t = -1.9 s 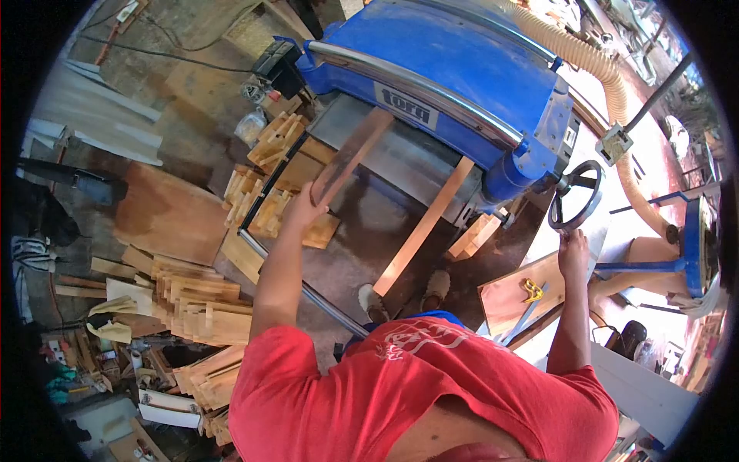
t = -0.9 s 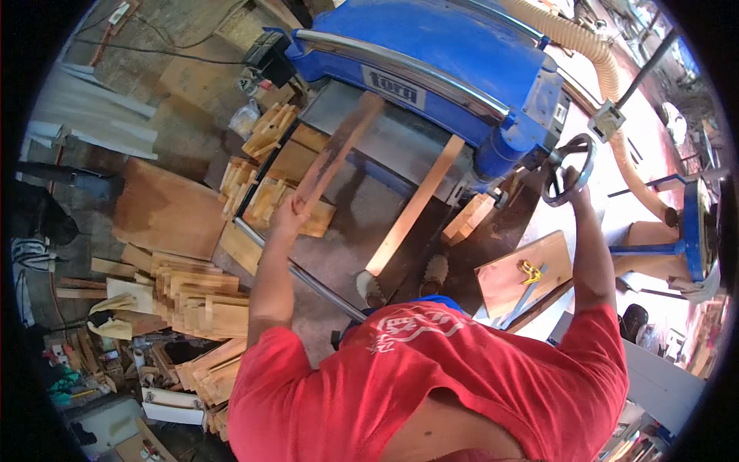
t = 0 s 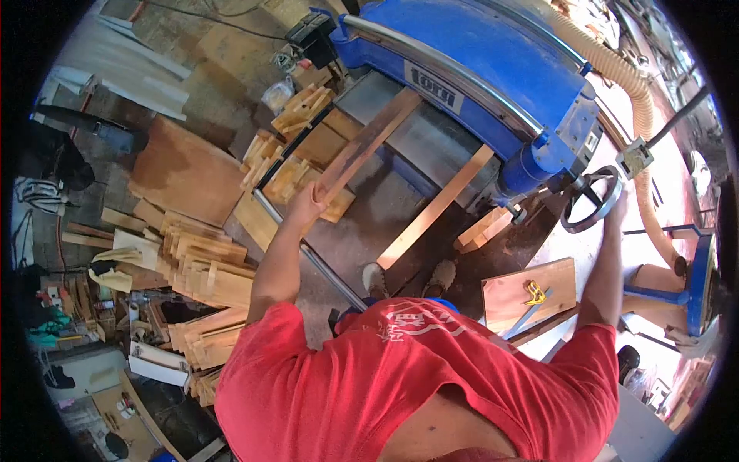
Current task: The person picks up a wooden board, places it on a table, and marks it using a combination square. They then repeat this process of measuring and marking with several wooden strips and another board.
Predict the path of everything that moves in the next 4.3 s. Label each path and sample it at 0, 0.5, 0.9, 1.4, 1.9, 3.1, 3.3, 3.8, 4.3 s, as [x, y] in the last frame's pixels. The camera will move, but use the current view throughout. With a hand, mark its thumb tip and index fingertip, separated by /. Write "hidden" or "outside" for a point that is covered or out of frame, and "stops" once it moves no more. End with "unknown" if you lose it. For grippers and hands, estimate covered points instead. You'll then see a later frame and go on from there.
thick dark wooden plank: [366, 142] [365, 141] [353, 151] [340, 159] [314, 138] [300, 154] stops
light wooden strip: [436, 207] [436, 207] [436, 207] [436, 207] [436, 207] [413, 215] [419, 208] [418, 204] [380, 199]
left hand: [325, 204]/[319, 188] [324, 203]/[316, 189] [309, 213]/[298, 201] [298, 225]/[287, 216] [274, 200]/[266, 189] [376, 275]/[370, 257] [381, 266]/[375, 252] [377, 261]/[371, 247] [343, 254]/[333, 245]
right hand: [610, 190]/[610, 190] [621, 200]/[624, 197] [623, 206]/[623, 201] [574, 219]/[578, 216] [575, 216]/[578, 219] [610, 185]/[613, 187] [583, 232]/[586, 224] [617, 199]/[616, 193] [607, 219]/[606, 218]

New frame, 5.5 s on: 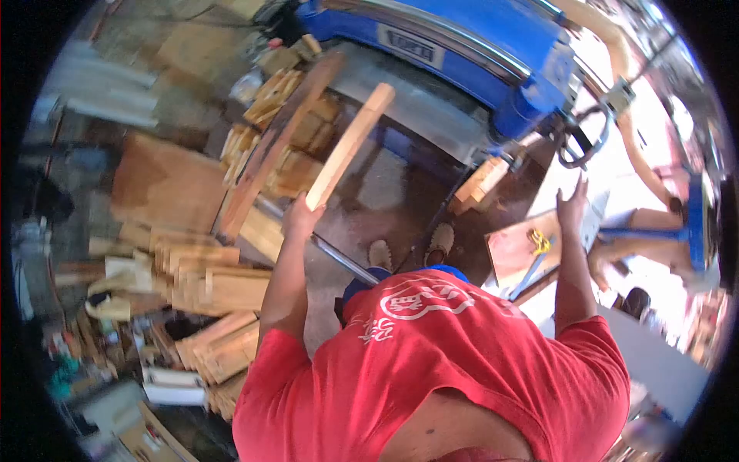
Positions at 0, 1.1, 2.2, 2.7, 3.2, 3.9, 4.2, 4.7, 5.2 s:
light wooden strip: [348, 146] [335, 163] stops
yellow combination square: [538, 245] [543, 248] [538, 288] [591, 293] [685, 249] [334, 243] [334, 249] [333, 244] [328, 252]
thin dark wooden strip: [537, 286] [537, 286] [532, 294] [593, 299] [652, 354] [276, 225] [297, 207] [297, 221] [305, 196]
left hand: [323, 208]/[307, 197] [455, 250]/[467, 237] [454, 251]/[458, 241] [478, 269]/[486, 256] [520, 318]/[538, 231] [271, 274]/[291, 256] [294, 255]/[303, 233] [292, 264]/[291, 217] [290, 269]/[289, 225]
right hand: [560, 190]/[582, 173] [526, 269]/[539, 266] [517, 297]/[524, 307] [570, 312]/[575, 317] [607, 306]/[619, 283] [356, 289]/[374, 269] stops

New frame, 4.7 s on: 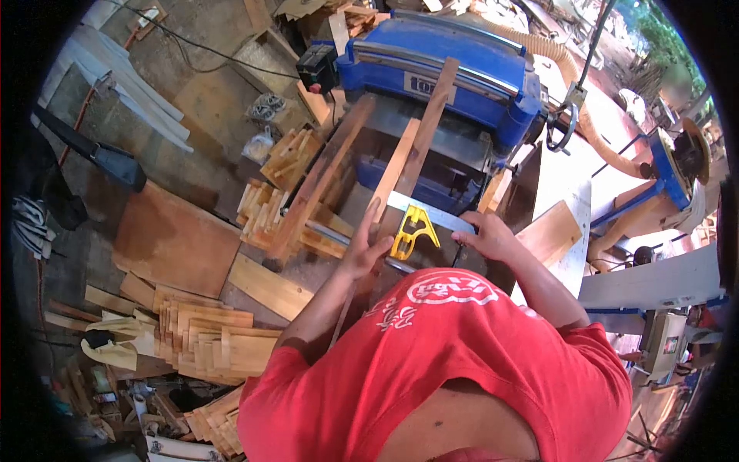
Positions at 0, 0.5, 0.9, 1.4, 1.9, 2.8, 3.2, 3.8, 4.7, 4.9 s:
yellow combination square: [417, 225] [418, 229] [421, 230] [421, 236] [445, 237] [521, 232] [521, 238] [525, 232] [535, 279] [540, 306]
thin dark wooden strip: [406, 185] [408, 169] [407, 167] [408, 170] [421, 175] [440, 187] [438, 197] [420, 215] [439, 255] [447, 290]
left hand: [390, 239]/[378, 205] [389, 244]/[382, 206] [393, 238]/[388, 205] [393, 245]/[389, 214] [416, 247]/[411, 217] [493, 246]/[479, 219] [497, 250]/[482, 224] [488, 262]/[465, 237] [465, 307]/[459, 285] [465, 330]/[461, 311]
right hand: [456, 236]/[461, 228] [457, 238]/[462, 230] [460, 243]/[460, 231] [461, 247]/[461, 233] [482, 250]/[479, 238] [542, 240]/[531, 232] [541, 241]/[530, 235] [541, 240]/[535, 234] [542, 300]/[545, 301] [545, 326]/[548, 328]

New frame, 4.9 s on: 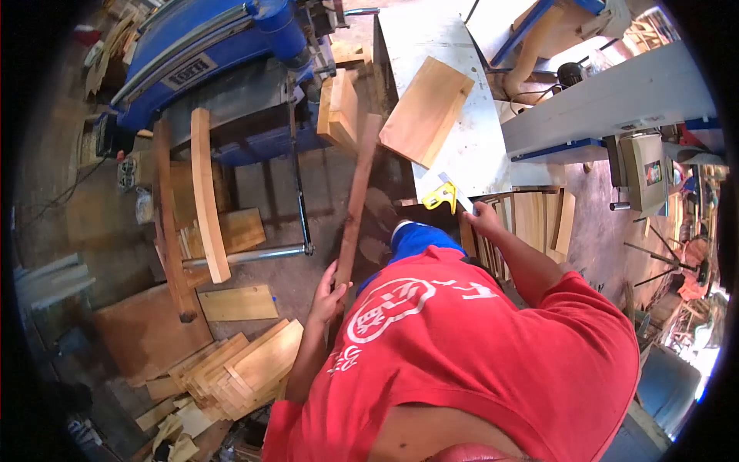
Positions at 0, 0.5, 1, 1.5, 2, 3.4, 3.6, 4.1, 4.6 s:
yellow combination square: [445, 195] [473, 182] [478, 154] [487, 148] stops
thin dark wooden strip: [353, 219] [388, 219] [462, 137] [459, 125] stops
left hand: [346, 284]/[337, 261] [385, 286]/[371, 257] [457, 183]/[452, 155] [462, 158]/[459, 136] [440, 117]/[433, 99] [439, 114]/[431, 99] [437, 116]/[429, 102] [434, 121]/[426, 103] unknown
right hand: [464, 215]/[471, 213] [492, 201]/[498, 195] [493, 167]/[498, 165] [505, 168]/[507, 166] [491, 151]/[496, 140] [452, 112]/[455, 99] [450, 112]/[455, 99] [428, 67]/[426, 68] unknown

